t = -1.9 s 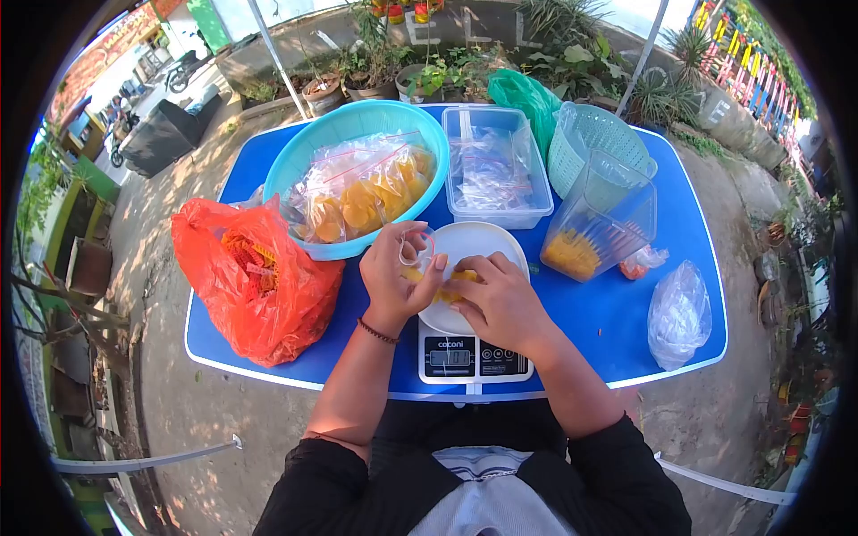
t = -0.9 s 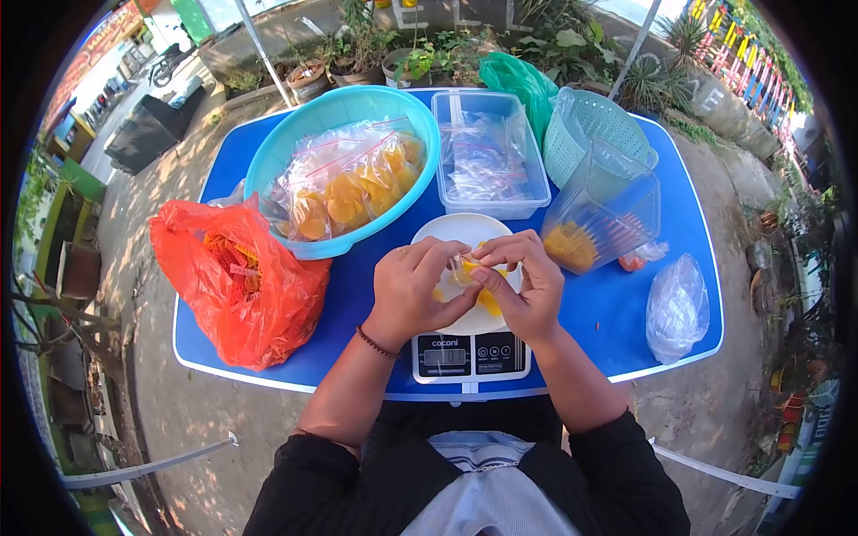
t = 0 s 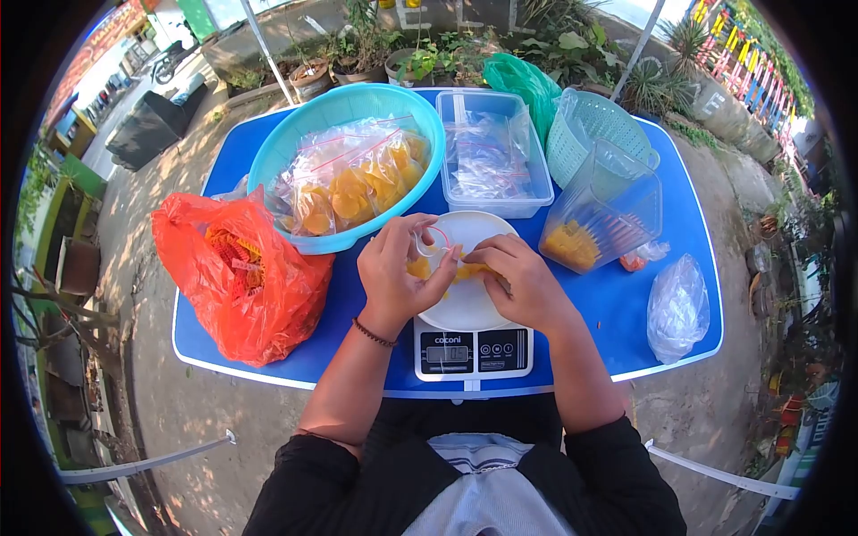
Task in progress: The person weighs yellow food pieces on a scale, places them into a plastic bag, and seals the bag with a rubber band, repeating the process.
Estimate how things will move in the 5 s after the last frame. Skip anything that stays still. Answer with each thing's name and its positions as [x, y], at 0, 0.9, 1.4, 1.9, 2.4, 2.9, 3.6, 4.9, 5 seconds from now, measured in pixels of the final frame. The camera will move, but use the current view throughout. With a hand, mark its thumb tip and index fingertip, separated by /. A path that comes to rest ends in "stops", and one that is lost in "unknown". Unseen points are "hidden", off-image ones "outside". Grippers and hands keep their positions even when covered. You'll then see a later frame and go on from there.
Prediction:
small clear zip bag: [426, 255] [462, 276] [395, 247] [411, 256] [409, 257] [428, 264] [436, 266] [414, 259] [413, 258]
portion of yellow chips: [469, 271] [481, 258] [444, 272] [468, 271] [457, 275] [473, 281] [471, 256] [413, 271] [412, 270]
left hand: [454, 248]/[432, 218] [481, 278]/[472, 248] [426, 239]/[399, 211] [441, 246]/[418, 217] [440, 245]/[418, 220] [455, 260]/[435, 227] [461, 265]/[443, 235] [442, 249]/[419, 222] [442, 247]/[419, 222]
right hand: [487, 275]/[470, 262] [481, 268]/[492, 255] [454, 289]/[444, 262] [481, 274]/[472, 257] [453, 294]/[446, 272] [470, 294]/[466, 275] [487, 265]/[485, 251] [473, 276]/[467, 260] [467, 285]/[461, 265]

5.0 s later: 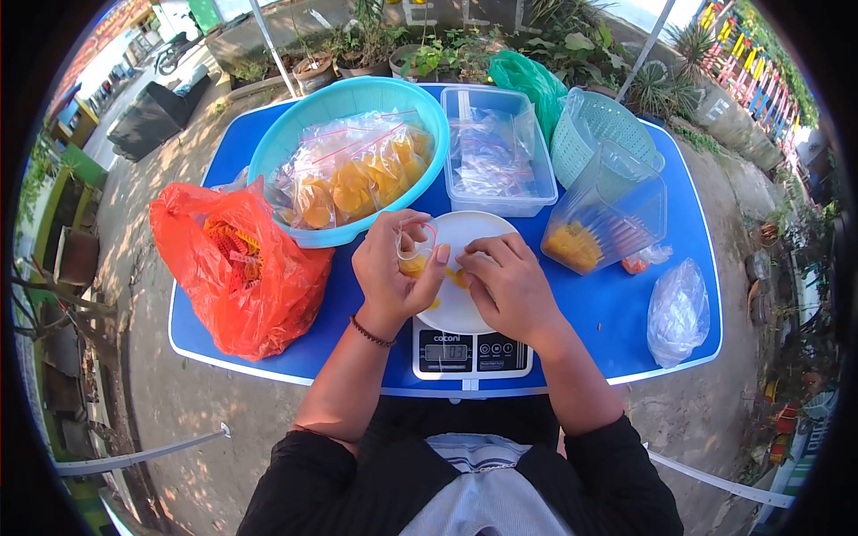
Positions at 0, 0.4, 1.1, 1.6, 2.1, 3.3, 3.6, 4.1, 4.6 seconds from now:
small clear zip bag: [414, 255] [418, 257] [428, 260] [450, 263] [462, 270] [427, 259] [445, 266] [457, 269] [442, 260]
portion of yellow chips: [413, 267] [417, 269] [423, 272] [441, 274] [458, 277] [425, 268] [438, 273] [451, 275] [437, 266]
left hand: [445, 244]/[422, 218] [449, 248]/[423, 220] [457, 252]/[436, 223] [471, 261]/[454, 233] [478, 271]/[467, 248] [458, 252]/[435, 224] [469, 263]/[451, 234] [481, 271]/[464, 239] [472, 255]/[448, 228]
right hand: [469, 283]/[462, 263] [444, 295]/[446, 282] [479, 295]/[470, 280] [490, 258]/[493, 250] [483, 267]/[488, 255] [468, 285]/[465, 277] [488, 257]/[486, 241] [490, 259]/[489, 245] [488, 267]/[485, 258]

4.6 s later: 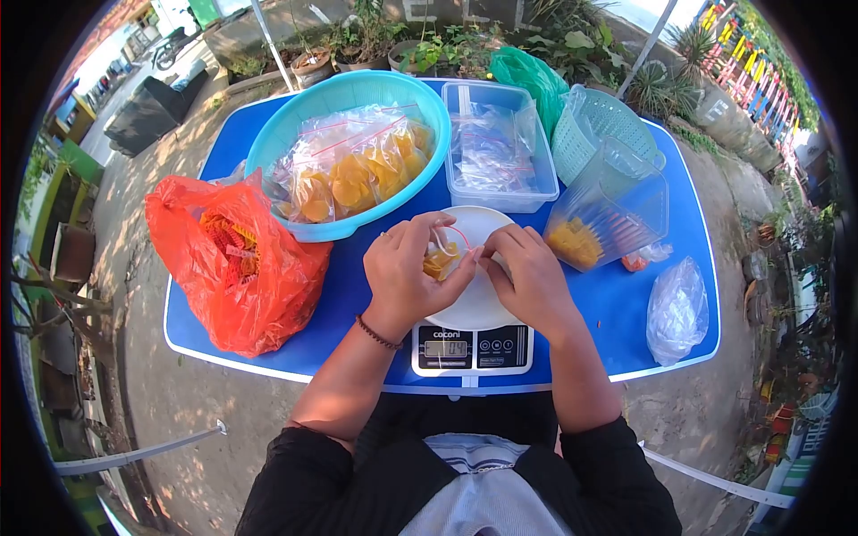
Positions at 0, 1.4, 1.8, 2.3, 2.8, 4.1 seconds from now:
small clear zip bag: [444, 255] [468, 271] [475, 272] [489, 254] [488, 230] [317, 175]
portion of yellow chips: [438, 261] [465, 277] [474, 276] [488, 258] [488, 232] [316, 184]
left hand: [474, 250]/[450, 222] [462, 241]/[464, 236] [471, 246]/[467, 246] [469, 245]/[469, 236] [463, 243]/[463, 227] [335, 219]/[329, 175]
right hand: [489, 262]/[486, 253] [493, 256]/[494, 255] [496, 255]/[502, 259] [511, 241]/[515, 237] [490, 243]/[510, 216] [346, 193]/[336, 168]

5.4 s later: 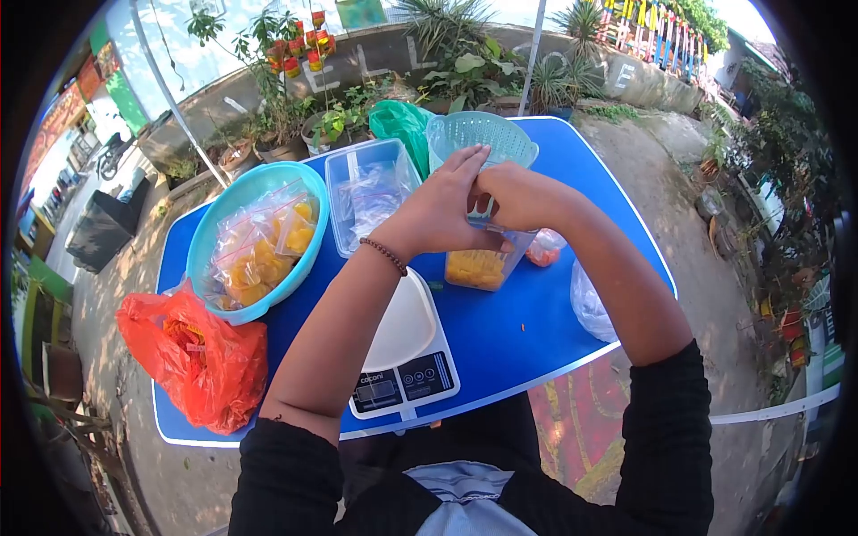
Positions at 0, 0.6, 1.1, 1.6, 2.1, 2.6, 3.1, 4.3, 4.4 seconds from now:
handful of yellow chips: hidden hidden hidden hidden hidden [505, 213] [406, 221] [371, 318] [371, 318]
tall clear plastic container: [488, 241] [502, 239] [514, 240] [516, 249] [506, 245] [492, 250] [485, 235] stops
left hand: [504, 257]/[481, 144] [514, 264]/[483, 141] [518, 292]/[490, 167] [520, 305]/[497, 183] [508, 285]/[477, 160] [501, 262]/[456, 143] [341, 301]/[323, 202] [315, 325]/[323, 282] [316, 325]/[324, 282]
right hand: [493, 230]/[476, 208] [495, 259]/[477, 253] [501, 277]/[486, 269] [495, 288]/[481, 279] [491, 260]/[478, 247] [500, 215]/[488, 203] [398, 217]/[385, 205] [383, 295]/[364, 283] [381, 296]/[363, 284]

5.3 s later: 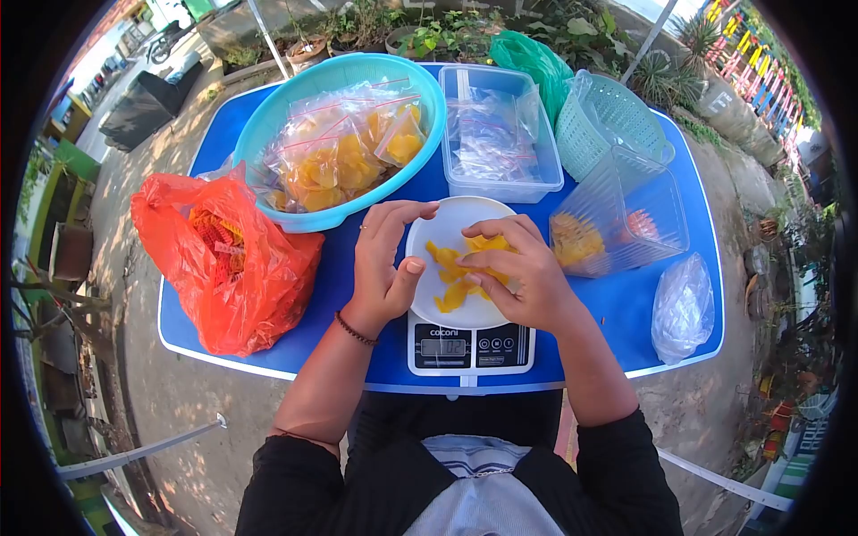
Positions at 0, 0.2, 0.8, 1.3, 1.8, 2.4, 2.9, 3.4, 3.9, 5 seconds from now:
right hand: [481, 280]/[468, 266] [483, 293]/[475, 283] [476, 291]/[481, 277] [478, 281]/[479, 272] [485, 283]/[481, 273] [501, 286]/[489, 252] [512, 256]/[501, 235] [492, 272]/[481, 243] [503, 242]/[496, 231] [492, 249]/[490, 231]

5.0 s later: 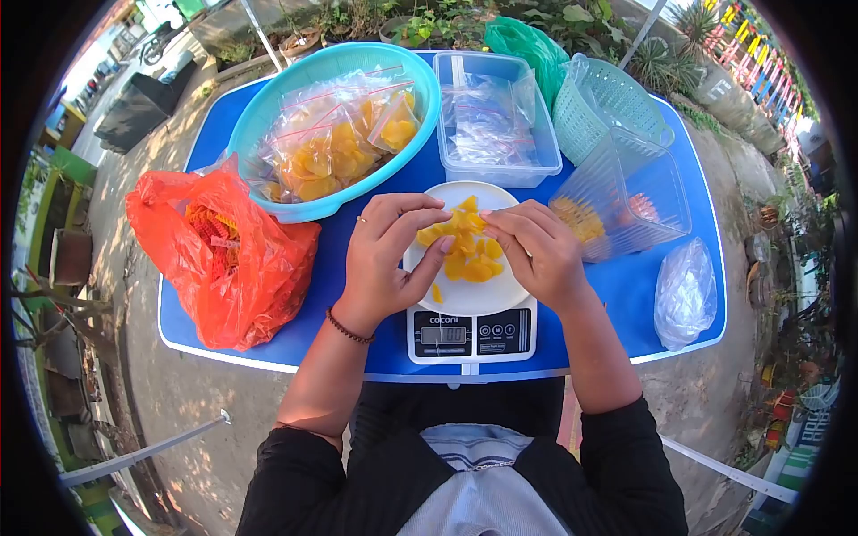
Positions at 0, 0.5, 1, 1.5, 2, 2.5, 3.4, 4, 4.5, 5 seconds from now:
small clear zip bag: hidden hidden hidden hidden hidden hidden [497, 103] [488, 153] [469, 215] [477, 224]
left hand: [441, 242]/[445, 215] [615, 241]/[649, 171] [629, 217]/[660, 160] [486, 137]/[495, 88] [481, 130]/[493, 99] [483, 131]/[497, 99] [487, 121]/[485, 77] [477, 156]/[463, 129] [452, 215]/[449, 198] [465, 237]/[465, 204]
right hand: [490, 234]/[487, 215] [656, 204]/[665, 187] [658, 186]/[664, 172] [493, 135]/[492, 116] [483, 145]/[484, 138] [481, 155]/[482, 146] [512, 112]/[518, 93] [512, 160]/[530, 115] [494, 233]/[490, 223] [499, 234]/[505, 234]

